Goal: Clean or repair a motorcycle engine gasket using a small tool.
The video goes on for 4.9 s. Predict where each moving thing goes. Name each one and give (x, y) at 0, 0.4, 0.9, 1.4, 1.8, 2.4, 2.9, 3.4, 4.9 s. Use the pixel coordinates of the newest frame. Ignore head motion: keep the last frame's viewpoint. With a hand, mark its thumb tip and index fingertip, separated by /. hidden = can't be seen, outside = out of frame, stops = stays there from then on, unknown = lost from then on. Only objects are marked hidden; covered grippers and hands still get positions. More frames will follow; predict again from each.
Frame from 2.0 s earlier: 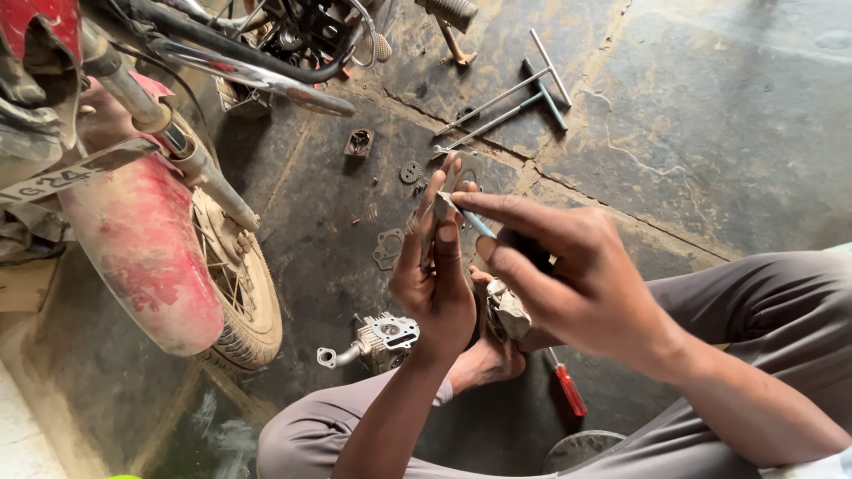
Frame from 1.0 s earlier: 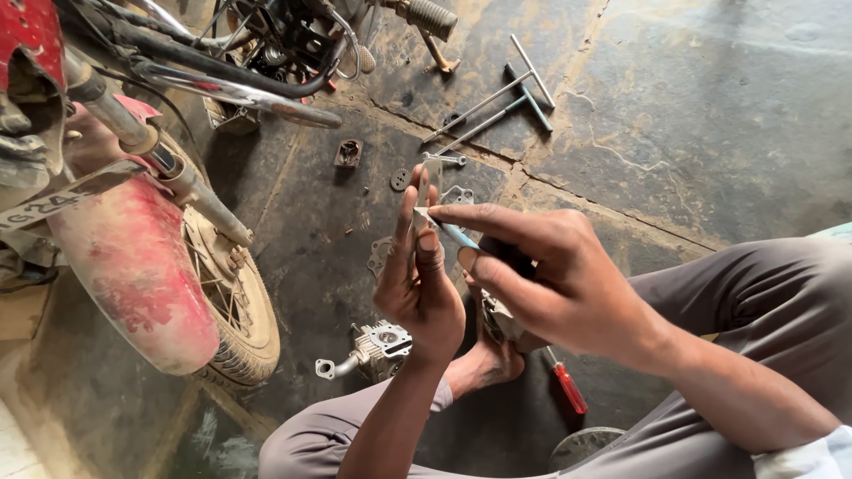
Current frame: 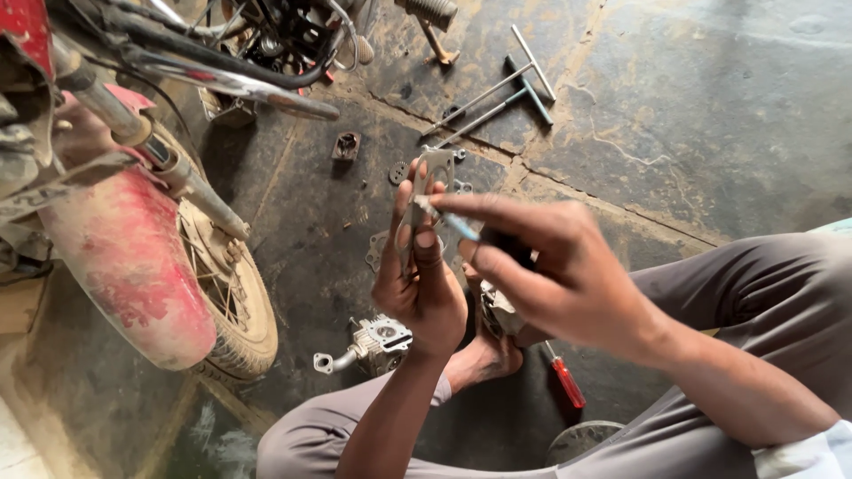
blue and black scraper blade: (463, 229) (462, 229) (458, 240) (464, 233) (472, 222) (470, 236) (472, 240) (471, 241) (464, 258)
right hand: (478, 254)/(439, 202) (477, 254)/(439, 198) (476, 259)/(437, 202) (479, 257)/(437, 201) (485, 245)/(451, 181) (474, 271)/(447, 189) (478, 274)/(448, 191) (479, 266)/(448, 190) (473, 280)/(444, 198)

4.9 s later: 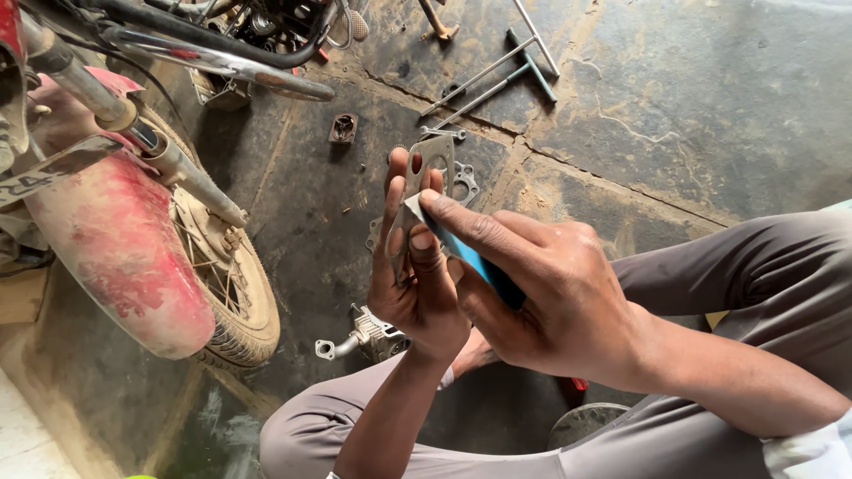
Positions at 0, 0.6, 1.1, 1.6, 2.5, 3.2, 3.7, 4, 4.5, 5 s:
grey metal engine gasket: (419, 206) (424, 204) (428, 204) (434, 201) (432, 205) (438, 205) (435, 203) (438, 203) (444, 202) (438, 197)
blue and black scraper blade: (463, 251) (465, 251) (469, 246) (484, 234) (478, 236) (485, 228) (481, 234) (490, 213) (493, 222) (485, 215)
left hand: (420, 234)/(397, 184) (423, 230)/(404, 180) (423, 229)/(407, 177) (428, 228)/(421, 182) (420, 230)/(418, 193) (428, 233)/(426, 208) (424, 224)/(423, 196) (433, 226)/(432, 202) (439, 226)/(438, 201) (428, 219)/(420, 182)
right hand: (473, 274)/(440, 187) (472, 272)/(441, 183) (470, 267)/(442, 182) (487, 261)/(452, 174) (479, 257)/(450, 173) (479, 252)/(454, 161) (476, 256)/(452, 169) (482, 229)/(465, 150) stops

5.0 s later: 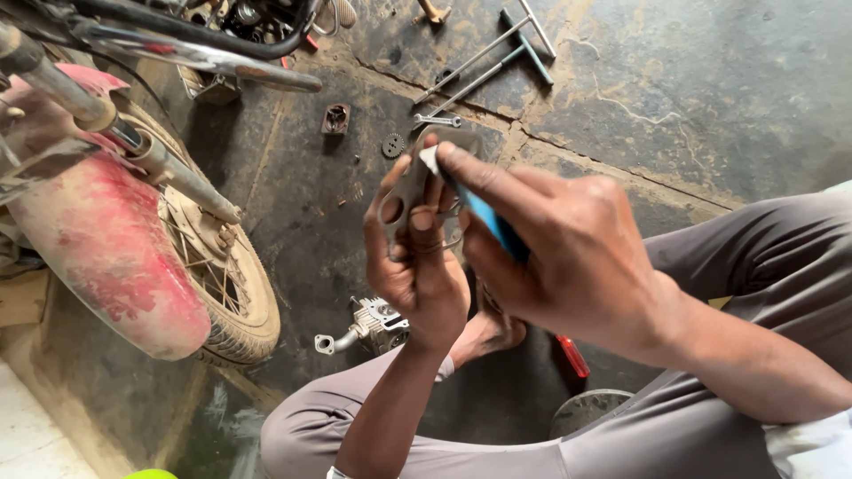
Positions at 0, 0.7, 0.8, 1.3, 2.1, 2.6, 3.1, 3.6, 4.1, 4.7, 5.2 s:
grey metal engine gasket: (430, 190) (433, 191) (433, 189) (441, 194) (445, 179) (432, 178) (444, 173) (438, 174) (447, 178) (438, 178) (435, 177)
blue and black scraper blade: (478, 209) (481, 200) (488, 188) (483, 192) (476, 210) (472, 219) (500, 193) (492, 208) (504, 202) (497, 193) (490, 208)
left hand: (420, 213)/(412, 175) (429, 209)/(416, 170) (426, 210)/(413, 166) (440, 216)/(438, 175) (429, 209)/(418, 167) (405, 205)/(402, 156) (426, 205)/(425, 160) (415, 207)/(417, 155) (424, 212)/(426, 173) (422, 212)/(417, 159) (421, 212)/(414, 156)
right hand: (479, 227)/(452, 145) (477, 223)/(456, 142) (482, 215)/(462, 135) (479, 215)/(459, 129) (461, 227)/(450, 145) (472, 231)/(449, 159) (492, 218)/(467, 145) (500, 232)/(462, 155) (509, 230)/(472, 150) (498, 218)/(468, 146) (497, 229)/(463, 153)

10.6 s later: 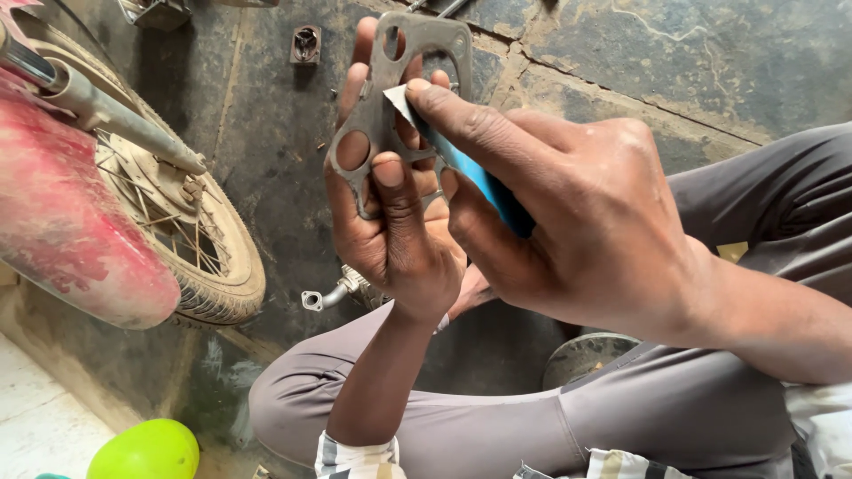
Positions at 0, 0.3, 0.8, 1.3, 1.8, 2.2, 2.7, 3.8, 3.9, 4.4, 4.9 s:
blue and black scraper blade: (465, 164) (463, 160) (467, 137) (462, 141) (455, 165) (458, 164) (461, 161) stops
left hand: (382, 167)/(354, 101) (383, 163)/(357, 86) (384, 160)/(360, 93) (375, 160)/(350, 86) (370, 161)/(346, 82) (376, 160)/(349, 82) (377, 158)/(350, 87) (380, 156)/(351, 82) (382, 159)/(349, 82) (378, 155)/(348, 85) (377, 156)/(341, 71)
right hand: (471, 182)/(426, 72) (475, 177)/(427, 65) (471, 160)/(430, 58) (468, 174)/(423, 73) (460, 191)/(414, 92) (460, 188)/(419, 89) (460, 187)/(419, 92) (464, 187)/(419, 95) (465, 186)/(421, 93) (459, 190)/(419, 91) (464, 185)/(423, 89)

